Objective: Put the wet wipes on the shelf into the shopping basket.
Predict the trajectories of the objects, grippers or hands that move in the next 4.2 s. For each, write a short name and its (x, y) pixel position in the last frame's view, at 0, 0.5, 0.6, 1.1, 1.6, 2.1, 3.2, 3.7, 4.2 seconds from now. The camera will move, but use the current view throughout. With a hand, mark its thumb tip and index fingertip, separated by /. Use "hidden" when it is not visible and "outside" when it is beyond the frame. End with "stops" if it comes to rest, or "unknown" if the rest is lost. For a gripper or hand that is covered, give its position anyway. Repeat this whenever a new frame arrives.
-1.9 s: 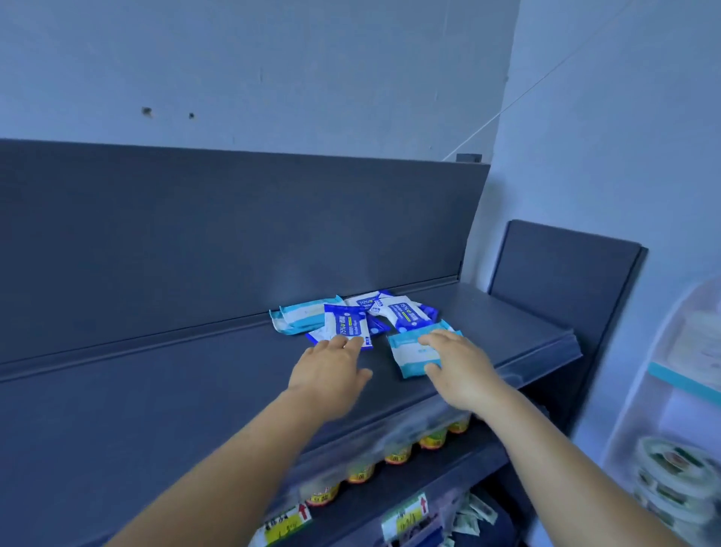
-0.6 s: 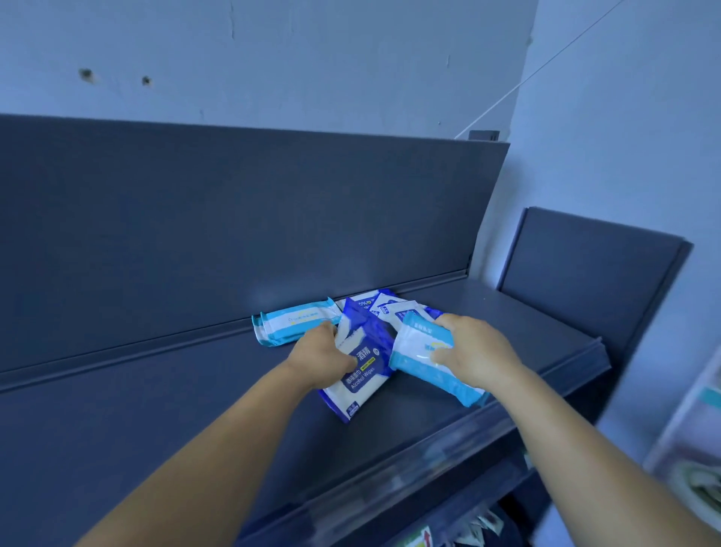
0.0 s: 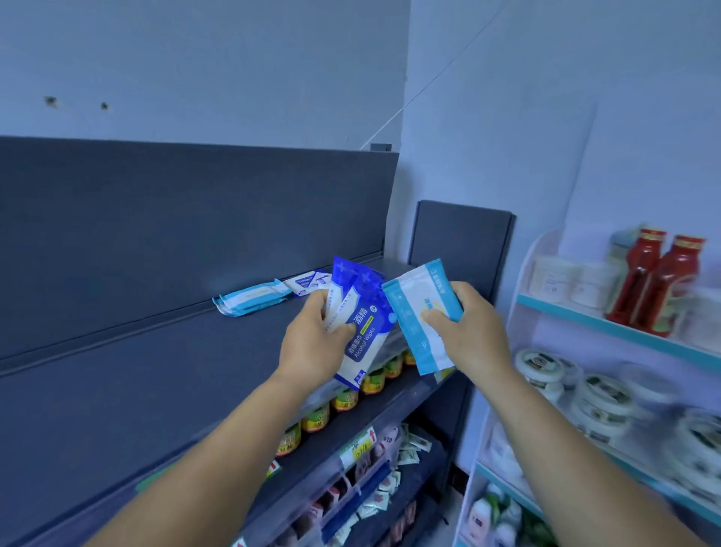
dark blue alcohol wipes packs: (358, 321) (583, 442) (648, 477) outside outside outside hidden hidden hidden
teal and white wipes pack: (426, 316) (668, 453) outside outside outside outside hidden hidden hidden
left hand: (352, 323)/(344, 307) (561, 439)/(555, 413) (622, 474)/(613, 447) outside outside outside (617, 541)/(601, 478) (414, 414)/(404, 364) (313, 333)/(305, 301)
right hand: (428, 307)/(435, 291) (676, 444)/(686, 427) outside outside outside outside (654, 546)/(641, 496) (439, 409)/(440, 364) (346, 326)/(347, 300)

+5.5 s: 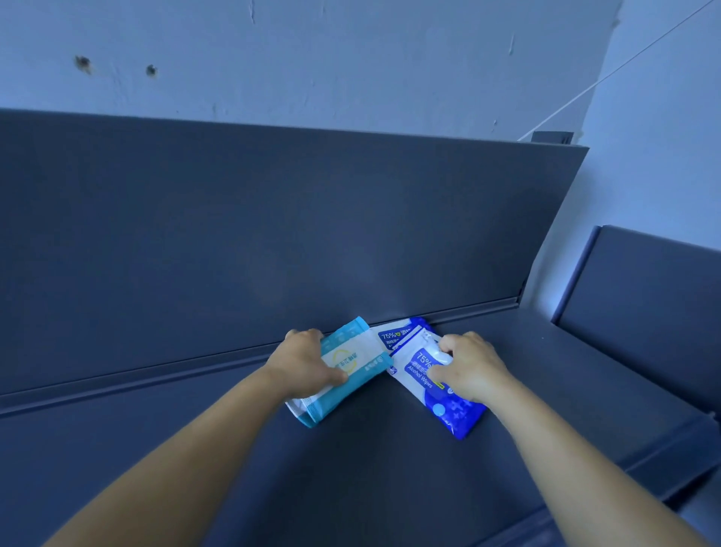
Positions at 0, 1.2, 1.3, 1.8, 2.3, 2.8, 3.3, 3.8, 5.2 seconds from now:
teal and white wipes packs: (342, 369) (314, 377) (321, 375) (426, 428) hidden hidden hidden hidden hidden
blue and white 75% alcohol wipes packs: (435, 378) (398, 396) (400, 404) (565, 526) hidden hidden hidden hidden hidden
left hand: (346, 374)/(324, 354) (303, 379)/(296, 359) (306, 378)/(299, 356) (408, 460)/(403, 405) unknown
right hand: (435, 370)/(448, 364) (390, 401)/(410, 379) (393, 399)/(414, 379) (569, 520)/(615, 473) unknown

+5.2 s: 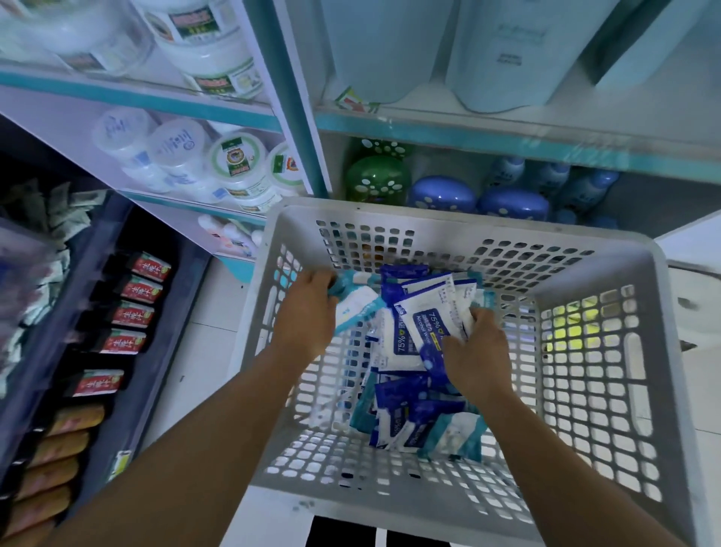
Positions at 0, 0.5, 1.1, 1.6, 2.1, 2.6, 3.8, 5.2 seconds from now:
dark blue alcohol wipes packs: (400, 342) (400, 342) (400, 342) (400, 342) (400, 342) (400, 342) (454, 327) (539, 324)
teal and white wipes pack: (470, 357) (470, 357) (470, 357) (470, 357) (470, 357) (470, 357) (470, 357) (461, 343)
teal and white wipes packs: (356, 305) (337, 279) (344, 273) stops
blue and white 75% alcohol wipes packs: (435, 324) (422, 322) (453, 312) (516, 302) (506, 306) (528, 295) (519, 291) (519, 291)
teal and white wipes pack: hidden hidden hidden hidden hidden hidden (412, 293) (412, 312)
left hand: (326, 291)/(330, 278) (346, 273)/(360, 248) (440, 313)/(432, 261) (444, 344)/(456, 303) (466, 346)/(457, 310) (452, 339)/(449, 297) (443, 326)/(452, 304) (405, 325)/(382, 293)
right hand: (448, 338)/(464, 314) (441, 330)/(452, 302) (483, 324)/(483, 290) (557, 317)/(558, 277) (535, 314)/(528, 279) (503, 311)/(504, 275) (459, 333)/(463, 302) (454, 342)/(473, 321)

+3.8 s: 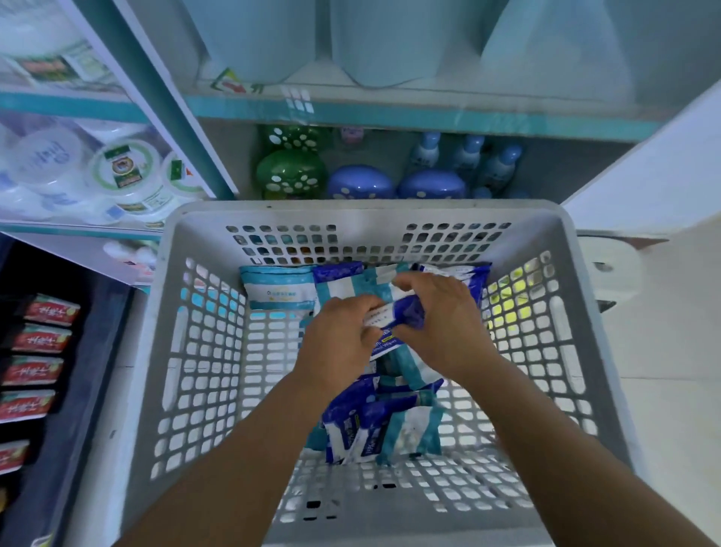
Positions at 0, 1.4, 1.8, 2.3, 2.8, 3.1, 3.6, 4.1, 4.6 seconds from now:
dark blue alcohol wipes packs: (391, 319) (465, 301) stops
teal and white wipes pack: (415, 368) (401, 338) (397, 315) (333, 284) (286, 298) (249, 301) (277, 311) (268, 308) (268, 308)
teal and white wipes pack: (341, 290) (345, 312) (341, 314) (287, 316) (248, 306) (261, 321) (281, 345) stops
left hand: (378, 320)/(384, 296) (345, 327)/(317, 296) (329, 315)/(323, 308) (251, 322)/(269, 295) (276, 320)/(237, 276) (269, 342)/(211, 301) (272, 354)/(275, 305) (273, 338)/(280, 297) (332, 326)/(321, 315)
right hand: (395, 324)/(395, 291) (397, 335)/(414, 311) (398, 308)/(405, 298) (350, 294)/(342, 270) (290, 303)/(283, 280) (250, 310)/(245, 287) (327, 310)/(293, 273) (351, 315)/(307, 288) (329, 312)/(320, 293)

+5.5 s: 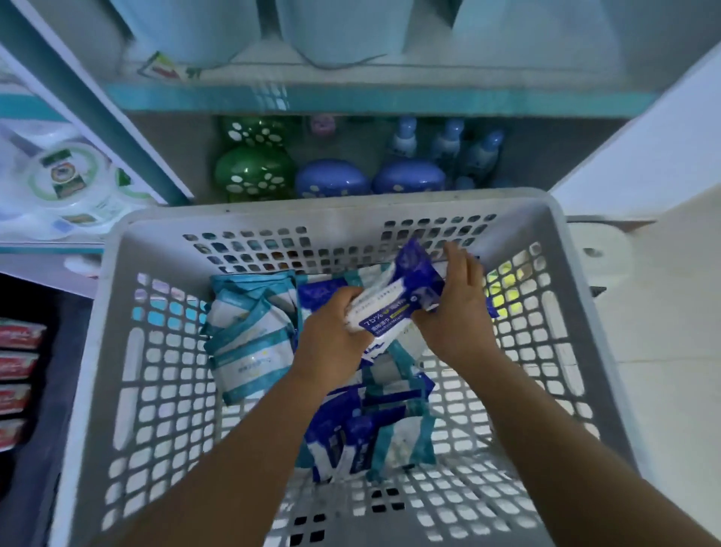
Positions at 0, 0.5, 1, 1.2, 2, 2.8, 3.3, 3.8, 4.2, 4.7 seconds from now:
dark blue alcohol wipes pack: (393, 300) (465, 348) (438, 340) (438, 341) (443, 334) stops
teal and white wipes pack: (275, 314) (275, 314) (275, 314) (275, 314) (376, 293) (331, 298) (253, 336) (268, 362) (241, 394) (241, 394)
teal and white wipes pack: hidden (364, 274) (364, 274) (364, 274) (346, 292) (269, 355) (226, 387) (208, 394) stops
dark blue alcohol wipes pack: (319, 299) (319, 299) (319, 299) (319, 299) (319, 299) (319, 299) (319, 299) (319, 299) (322, 317) (335, 317)
left hand: (367, 328)/(364, 288) (421, 356)/(421, 307) (367, 351)/(390, 316) (371, 356)/(387, 333) (360, 319)/(333, 298) (247, 361)/(258, 334) (241, 365)/(230, 306) (235, 372)/(237, 336) (318, 354)/(311, 321) (333, 332)/(319, 326)
right hand: (413, 307)/(439, 243) (476, 342)/(465, 323) (457, 329)/(448, 306) (461, 334)/(451, 296) (393, 304)/(398, 300) (364, 284)/(364, 290) (265, 340)/(265, 341) (309, 330)/(306, 305) (356, 331)/(368, 301) (356, 328)/(365, 299)

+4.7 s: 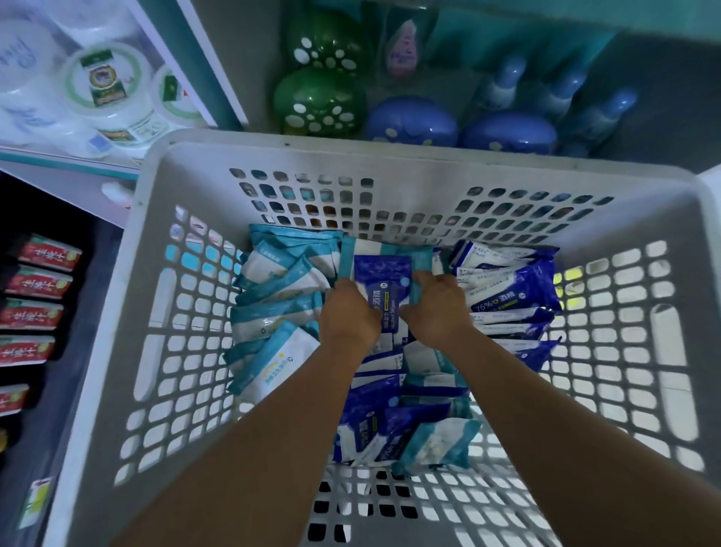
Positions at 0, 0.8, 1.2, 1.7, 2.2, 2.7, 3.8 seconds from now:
dark blue alcohol wipes pack: (382, 291) (493, 365) (493, 382) (507, 397) stops
teal and white wipes pack: (363, 250) (363, 250) (363, 250) (375, 282) (351, 261) (267, 404) (283, 358)
teal wipes pack with barcode: (419, 262) (419, 262) (419, 262) (414, 285) (405, 282) (287, 325) (260, 396)
dark blue alcohol wipes pack: (403, 431) (403, 431) (403, 431) (403, 431) (403, 431) (403, 431) (394, 411)
left hand: (374, 306)/(359, 297) (372, 325)/(374, 317) (361, 322)/(360, 285) (356, 292)/(348, 275) (327, 261)/(324, 249) (240, 385)/(247, 367) (359, 413)/(362, 387)
right hand: (400, 306)/(414, 276) (511, 346)/(496, 338) (501, 355)/(497, 330) (406, 291)/(426, 285) (413, 259)/(407, 264) (308, 321)/(302, 308) (425, 425)/(415, 398)

